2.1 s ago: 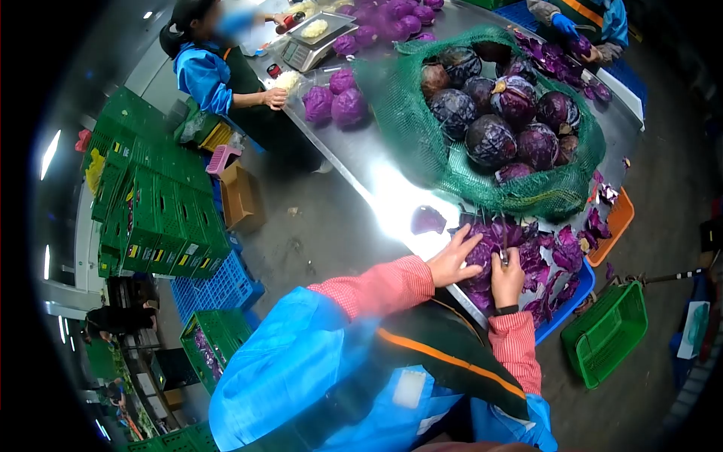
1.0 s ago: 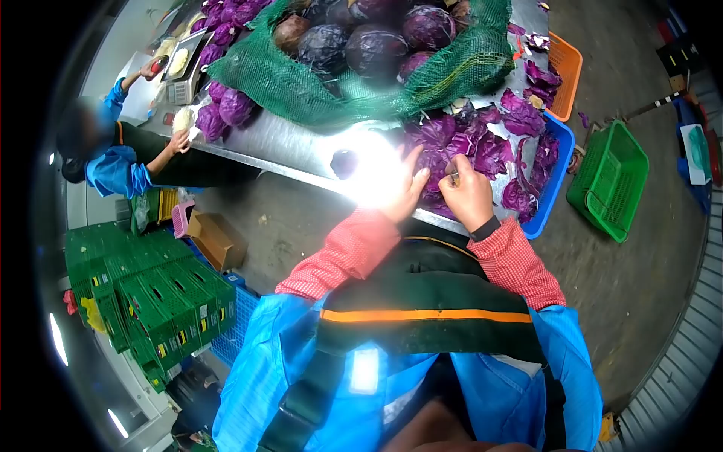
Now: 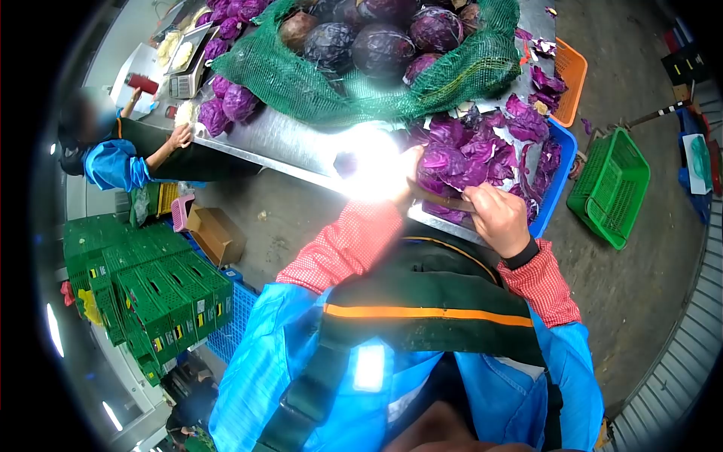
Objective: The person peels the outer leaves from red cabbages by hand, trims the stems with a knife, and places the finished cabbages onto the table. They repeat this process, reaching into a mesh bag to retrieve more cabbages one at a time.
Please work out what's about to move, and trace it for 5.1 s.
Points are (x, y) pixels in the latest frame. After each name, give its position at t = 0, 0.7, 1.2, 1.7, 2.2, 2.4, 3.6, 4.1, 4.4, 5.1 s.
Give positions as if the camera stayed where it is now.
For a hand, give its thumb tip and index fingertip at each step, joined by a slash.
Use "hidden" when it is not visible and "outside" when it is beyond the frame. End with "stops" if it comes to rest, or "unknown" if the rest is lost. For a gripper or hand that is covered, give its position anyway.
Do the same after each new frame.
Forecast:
curved knife: (443, 200) (488, 131) (468, 136) (494, 134) (473, 171) (539, 133) (405, 58) (334, 74) (338, 83) hidden
red cabbage: (441, 169) (441, 169) (438, 173) (429, 171) (431, 170) (426, 168) (251, 132) stops
red cabbage: hidden hidden hidden hidden hidden hidden hidden (314, 95) (308, 97) (318, 147)
pile of loose purple cabbage leaves: (488, 142) (488, 142) (488, 142) (488, 142) (488, 142) (488, 142) (488, 142) (488, 142) (488, 142) (468, 144)
left hand: (417, 148)/(435, 149) (415, 127)/(456, 139) (431, 152)/(443, 149) (400, 138)/(445, 154) (408, 146)/(450, 156) (414, 146)/(455, 159) (336, 45)/(328, 34) (303, 91)/(295, 97) (269, 97)/(299, 90) (277, 124)/(316, 106)
right hand: (470, 201)/(471, 194) (471, 170)/(479, 145) (465, 188)/(468, 157) (482, 184)/(491, 145) (458, 200)/(482, 155) (497, 167)/(505, 152) (400, 86)/(398, 85) (340, 83)/(345, 96) (342, 105)/(344, 86) (409, 168)/(413, 134)

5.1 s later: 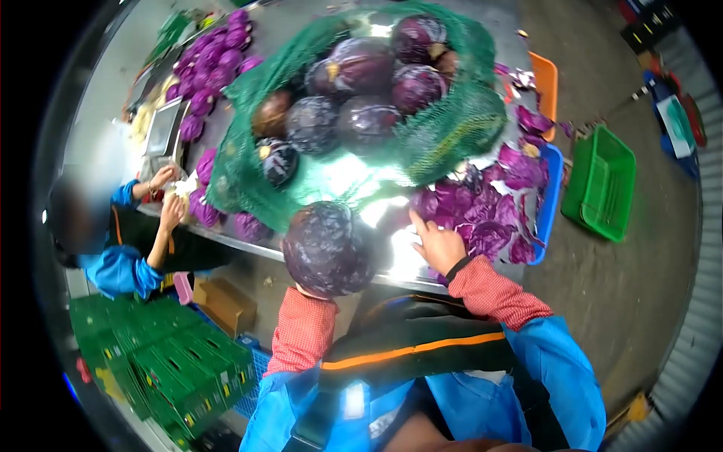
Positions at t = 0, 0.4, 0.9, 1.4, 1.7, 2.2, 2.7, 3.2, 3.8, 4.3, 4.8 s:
curved knife: hidden hidden (498, 204) (476, 222) (475, 216) (469, 207) (462, 198) (455, 189) (438, 192) (499, 181) (482, 195)
red cabbage: (329, 249) (423, 232) (485, 233) (448, 221) (456, 214) (459, 197) (454, 211) (432, 241) (430, 250) (426, 252) (445, 250)
pile of loose purple cabbage leaves: (469, 209) (525, 173) (501, 172) stops
left hand: (281, 230)/(318, 207) (387, 213)/(410, 198) (492, 259)/(467, 200) (455, 237)/(424, 190) (465, 231)/(438, 182) (473, 213)/(447, 172) (464, 230)/(443, 191) (441, 272)/(407, 229) (445, 248)/(411, 219) (413, 254)/(399, 234) (464, 255)/(434, 215)
right hand: (416, 243)/(415, 210) (505, 197)/(514, 173) (501, 224)/(488, 224) (480, 237)/(478, 223) (487, 233)/(490, 227) (485, 209)/(486, 204) (478, 215)/(481, 194) (455, 223)/(459, 204) (448, 218)/(448, 205) (487, 207)/(503, 192) (478, 243)/(478, 233)

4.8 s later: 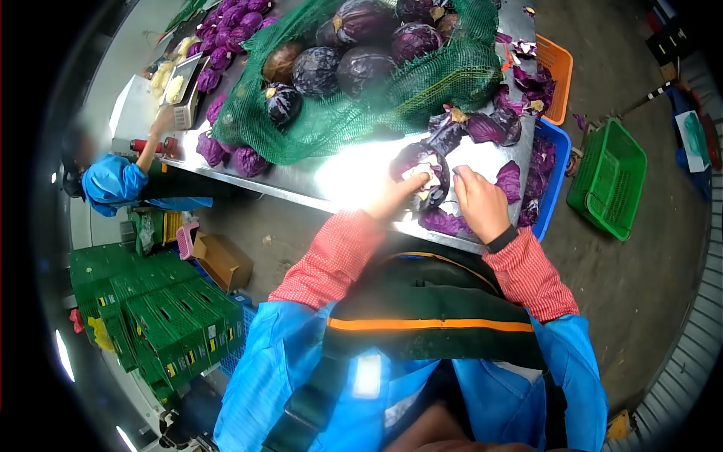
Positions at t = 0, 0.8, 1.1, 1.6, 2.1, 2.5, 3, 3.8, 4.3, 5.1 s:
curved knife: (467, 137) (443, 159) (470, 144) (474, 166) (477, 187) (509, 153) (500, 151) (479, 185) (461, 144) (485, 170)
red cabbage: (420, 176) (414, 186) (449, 184) (438, 183) (456, 182) (457, 187) (432, 182) (427, 176) (442, 182) (446, 189)
left hand: (436, 177)/(414, 146) (421, 194)/(405, 159) (454, 204)/(428, 159) (451, 192)/(425, 153) (474, 185)/(447, 151) (472, 190)/(449, 154) (425, 184)/(405, 159) (418, 169)/(409, 145) (447, 192)/(429, 144) (438, 218)/(438, 156)
right hand: (457, 178)/(460, 171) (446, 187)/(443, 190) (466, 174)/(467, 163) (489, 185)/(487, 180) (482, 196)/(488, 197) (511, 170)/(513, 174) (486, 161)/(500, 156) (479, 211)/(481, 193) (468, 168)/(470, 163) (489, 175)/(498, 173)

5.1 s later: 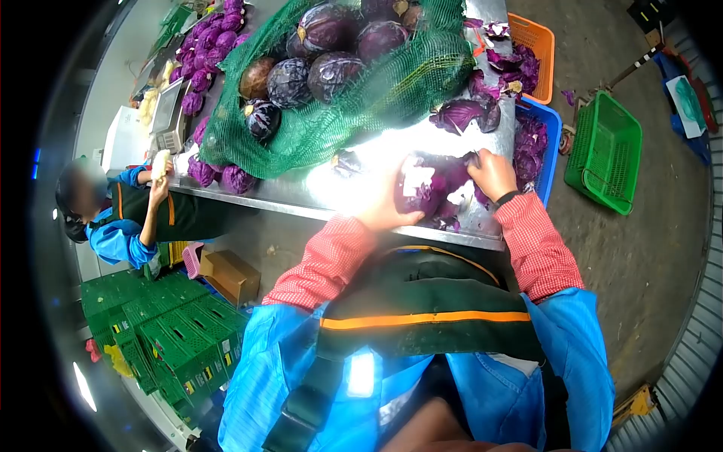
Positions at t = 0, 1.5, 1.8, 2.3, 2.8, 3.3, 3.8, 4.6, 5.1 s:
curved knife: (465, 159) (490, 142) (427, 138) (453, 156) (423, 150) (439, 135) (465, 150) (457, 113) (441, 136)
red cabbage: (423, 184) (412, 177) (406, 171) (413, 181) (411, 177) (420, 166) (439, 148) (420, 176) (427, 172)
left hand: (419, 214)/(410, 152) (421, 190)/(399, 148) (417, 187)/(390, 148) (398, 200)/(392, 151) (423, 197)/(397, 148) (435, 192)/(407, 140) (449, 165)/(424, 123) (430, 205)/(400, 156) (440, 190)/(422, 142)
right hand: (471, 164)/(480, 161) (480, 144)/(490, 138) (420, 167)/(437, 143) (440, 163)/(449, 137) (438, 164)/(443, 154) (450, 156)/(453, 160) (470, 169)/(478, 173) (456, 138)/(471, 129) (444, 169)/(457, 152)

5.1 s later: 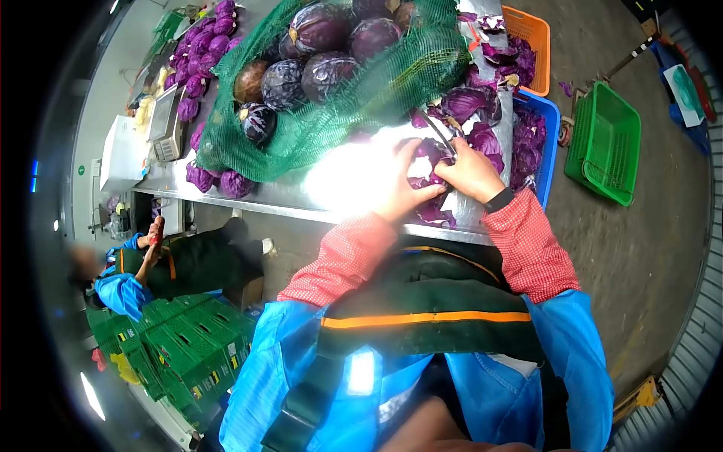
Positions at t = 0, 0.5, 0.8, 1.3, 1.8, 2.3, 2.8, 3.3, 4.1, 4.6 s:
curved knife: (438, 133) (462, 138) (463, 131) (402, 147) (408, 146) (470, 127) (453, 145) (461, 134) (483, 104) (475, 157)
red cabbage: (425, 171) (399, 185) (391, 186) (380, 195) (370, 185) (409, 169) (431, 168) (443, 156) (451, 155) (451, 154)
left hand: (439, 189)/(419, 141) (412, 209)/(386, 161) (412, 191)/(377, 156) (381, 207)/(362, 168) (353, 191)/(361, 170) (399, 189)/(400, 135) (442, 173)/(420, 142) (471, 173)/(430, 129) (466, 177)/(439, 120) (463, 167)/(437, 112)
right hand: (442, 167)/(455, 149) (458, 173)/(467, 156) (460, 162)/(466, 144) (401, 170)/(415, 158) (409, 169)/(411, 167) (458, 155)/(467, 142) (458, 167)/(460, 160) (471, 156)/(476, 158) (494, 122)/(503, 125) (484, 172)/(493, 175)

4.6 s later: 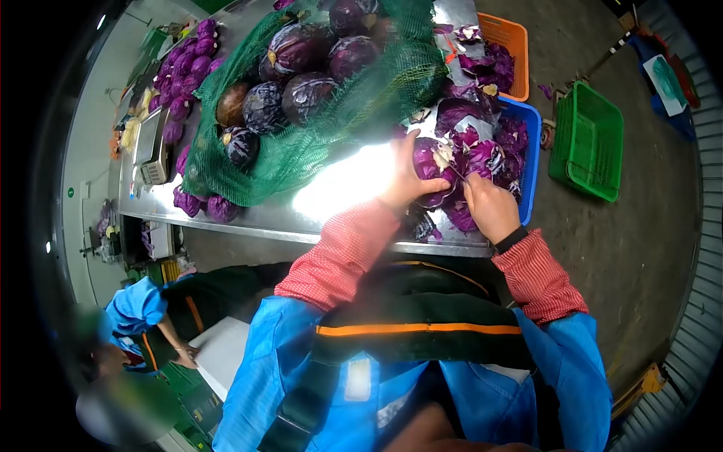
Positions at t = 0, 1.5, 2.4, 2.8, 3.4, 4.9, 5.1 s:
curved knife: (455, 172) (458, 162) (452, 165) (451, 170) hidden (406, 153) (428, 140)
red cabbage: (432, 171) (430, 176) (430, 184) (425, 189) (429, 191) (413, 209) (403, 204)
left hand: (444, 183)/(415, 130) (443, 202)/(412, 147) (443, 214)/(412, 157) (440, 223)/(402, 168) (434, 223)/(408, 171) (418, 240)/(394, 184) (415, 233)/(385, 177)
right hand: (465, 186)/(474, 188) (461, 187)/(465, 160) (449, 192)/(454, 167) (438, 191)/(452, 162) (459, 195)/(458, 173) (418, 165)/(422, 161) (425, 160)/(434, 155)

